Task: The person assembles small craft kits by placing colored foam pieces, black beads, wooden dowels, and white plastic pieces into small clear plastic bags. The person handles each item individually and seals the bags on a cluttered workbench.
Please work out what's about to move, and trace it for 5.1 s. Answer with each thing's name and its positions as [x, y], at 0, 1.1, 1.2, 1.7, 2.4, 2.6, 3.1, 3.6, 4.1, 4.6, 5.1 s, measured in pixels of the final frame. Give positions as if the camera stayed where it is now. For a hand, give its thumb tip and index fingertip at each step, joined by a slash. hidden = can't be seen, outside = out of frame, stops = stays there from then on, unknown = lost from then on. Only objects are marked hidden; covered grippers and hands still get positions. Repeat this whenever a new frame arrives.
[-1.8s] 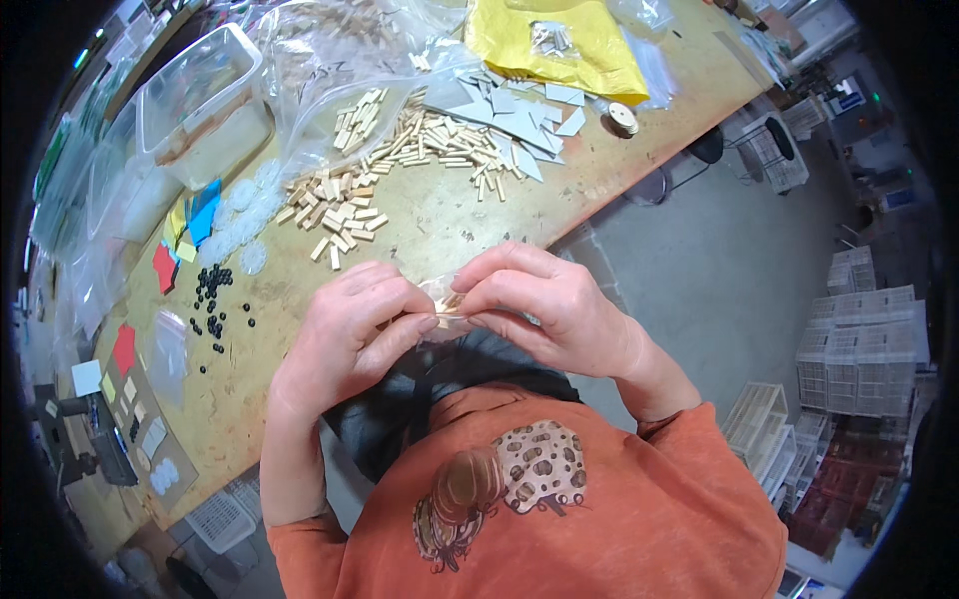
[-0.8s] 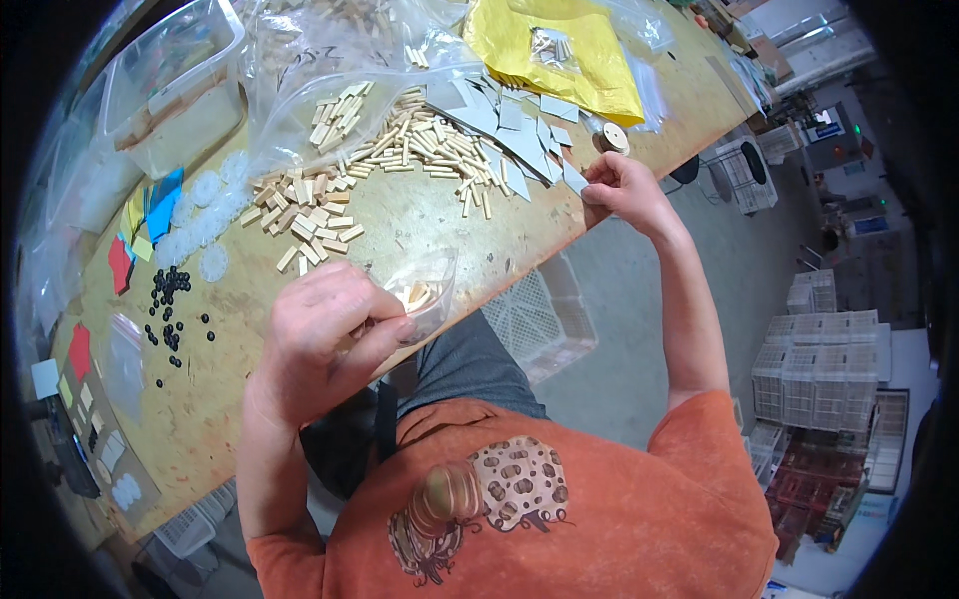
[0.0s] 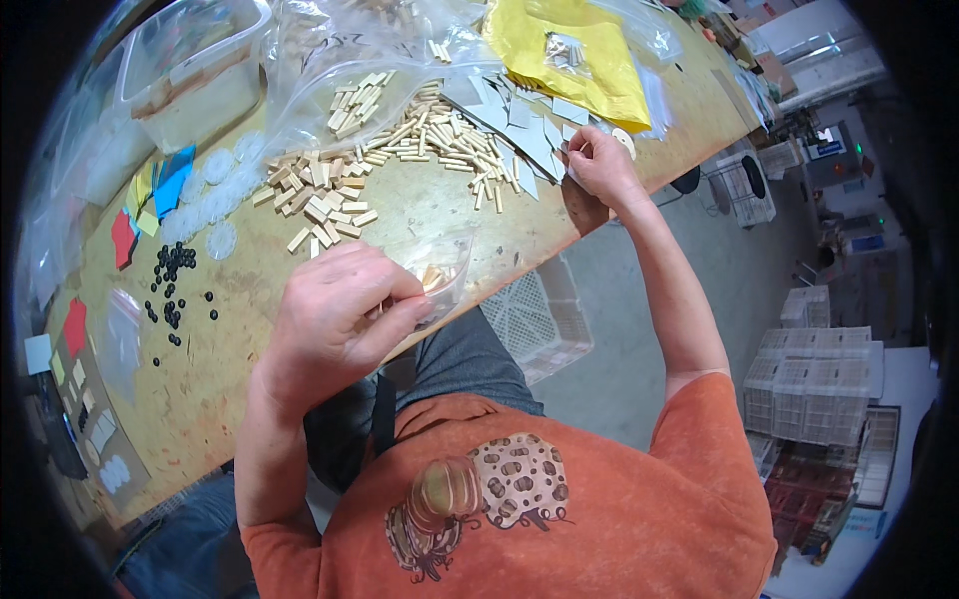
small clear zip bag with kit parts: [436, 279] [426, 266] [426, 266] [423, 257] [424, 258] [418, 252] [414, 245] [418, 257] [416, 261] [423, 248] [430, 251]
small bunch of wooden dowels: [432, 279] [423, 266] [423, 266] [418, 260] [420, 263] [416, 259] [409, 248] hidden hidden hidden hidden
small stack of gray flat pieces: [571, 163] [574, 150] [574, 150] [585, 127] [576, 155] [576, 155] [567, 154] [428, 249] [416, 262] [410, 250] [413, 253]
gray flat piece: hidden hidden hidden hidden hidden hidden hidden hidden hidden [539, 111] [563, 110]
left hand: [418, 305]/[406, 305] [420, 297]/[399, 296] [418, 296]/[398, 296] [415, 290]/[394, 292] [410, 292]/[397, 292] [407, 287]/[392, 288] [412, 283]/[403, 276] [422, 297]/[417, 285] [421, 296]/[413, 288] [408, 287]/[401, 279] [410, 288]/[402, 280]
right hand: [569, 153]/[572, 151] [566, 138]/[578, 134] [566, 138]/[577, 134] [586, 129]/[591, 127] [576, 164]/[587, 161] [576, 164]/[586, 156] [564, 170]/[571, 151] [443, 266]/[439, 239] [448, 278]/[437, 268] [515, 120]/[537, 102] [554, 118]/[551, 116]

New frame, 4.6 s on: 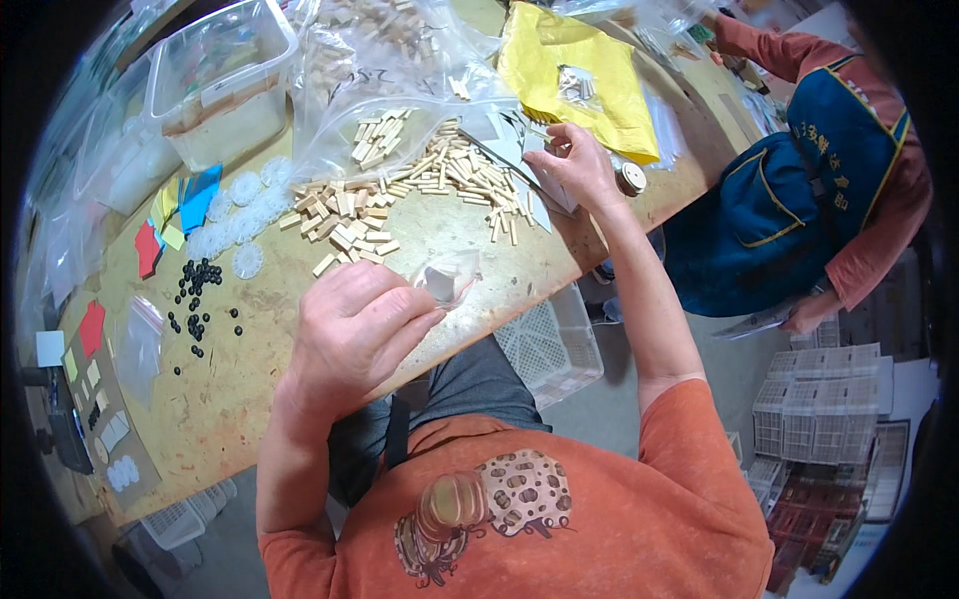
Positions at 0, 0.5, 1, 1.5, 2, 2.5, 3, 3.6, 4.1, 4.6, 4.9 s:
gray flat piece: [554, 145] [578, 144] [470, 260] hidden hidden hidden hidden hidden hidden hidden hidden
gray flat piece: hidden hidden hidden [532, 146] [560, 147] [441, 265] hidden hidden hidden hidden hidden
round wooden disc with center hole: [634, 175] [634, 175] [634, 175] [634, 175] [634, 175] [634, 175] [632, 173] [632, 171] [597, 156] [442, 281] [431, 279]
left hand: [432, 315]/[426, 307] [433, 315]/[427, 308] [439, 314]/[428, 306] [439, 321]/[431, 312] [434, 315]/[426, 306] [432, 307]/[422, 299] [423, 311]/[416, 304] [419, 309]/[413, 305] [421, 304]/[413, 300] [433, 300]/[419, 297] [427, 298]/[413, 292]
right hand: [531, 154]/[553, 136] [569, 152]/[566, 150] [498, 254]/[496, 241] [526, 158]/[527, 148] [548, 128]/[548, 129] [460, 268]/[454, 257] [629, 175]/[643, 168] [626, 173]/[641, 171] [611, 159]/[609, 145] [473, 253]/[478, 243] [455, 257]/[459, 245]

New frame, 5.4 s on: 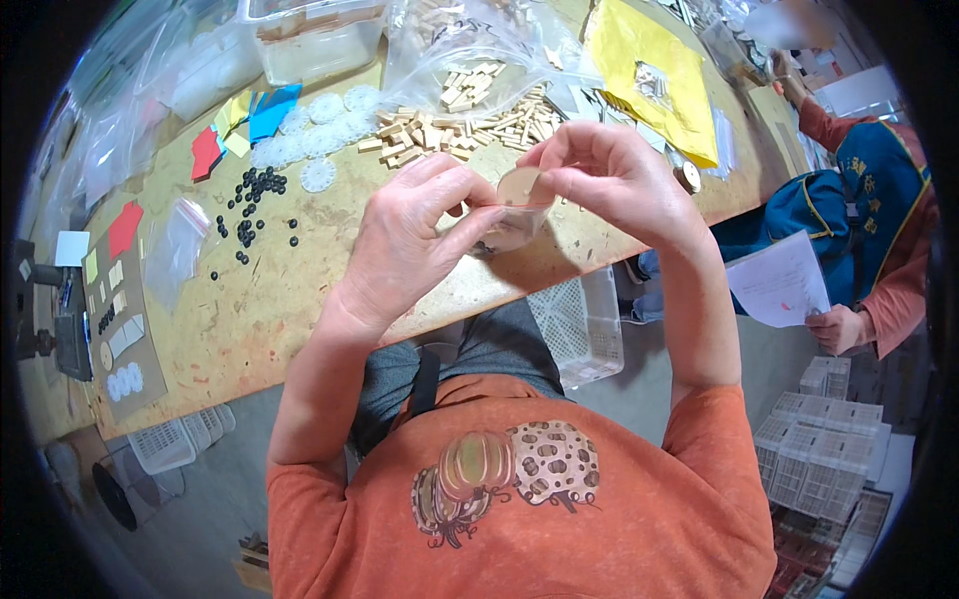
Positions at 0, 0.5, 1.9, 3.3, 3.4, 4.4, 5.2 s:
small clear zip bag with kit parts: [506, 228] [506, 226] [509, 252] [498, 250] [502, 241] [628, 66] hidden
round wooden disc with center hole: [524, 190] [510, 225] hidden [503, 254] [510, 248] hidden hidden
left hand: [491, 213]/[482, 206] [488, 215]/[477, 209] [501, 257]/[507, 225] [494, 237]/[497, 216] [488, 231]/[494, 200] [471, 215]/[478, 210] [183, 247]/[176, 257]
right hand: [542, 179]/[538, 176] [521, 202]/[512, 199] [516, 260]/[516, 242] [522, 232]/[515, 221] [530, 228]/[522, 218] [615, 92]/[614, 85] [506, 229]/[494, 226]

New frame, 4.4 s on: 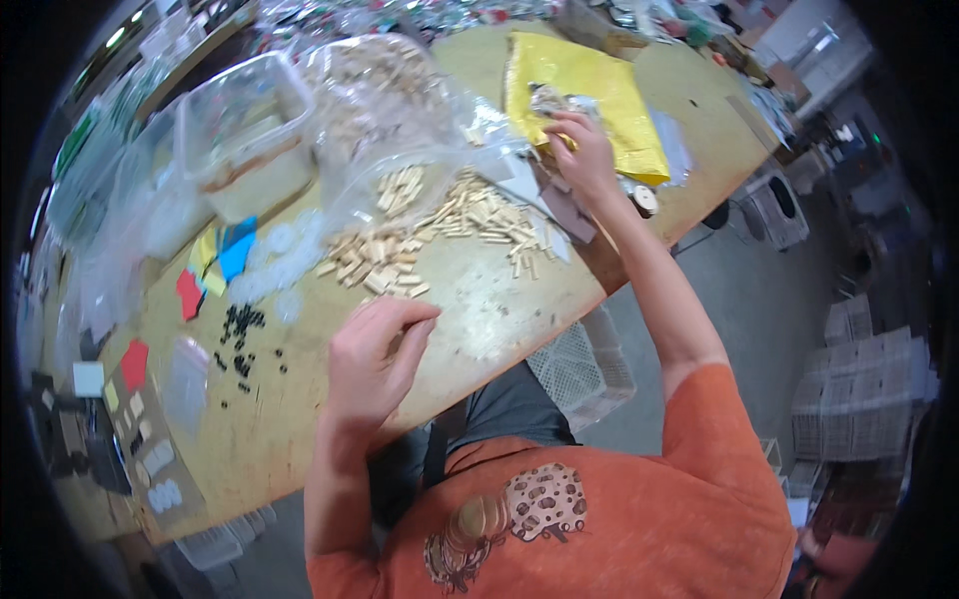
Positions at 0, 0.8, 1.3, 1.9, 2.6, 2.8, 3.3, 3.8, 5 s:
empty small clear zip bag: [187, 377] [190, 366] [168, 381] [427, 395] [467, 418] [471, 431] [475, 413] [409, 480] [376, 445]
left hand: [425, 322]/[431, 316] [191, 375]/[186, 384] [160, 393]/[150, 385] [391, 383]/[393, 378] [436, 396]/[436, 385] [445, 408]/[443, 406] [448, 426]/[459, 419] [423, 469]/[417, 470] [258, 318]/[237, 316]
right hand: [552, 140]/[549, 132] [469, 316]/[458, 316] [444, 322]/[435, 317] [441, 386]/[438, 395] [473, 407]/[476, 415] [474, 417]/[478, 424] [476, 401]/[483, 430] [449, 466]/[438, 454] [397, 408]/[370, 412]

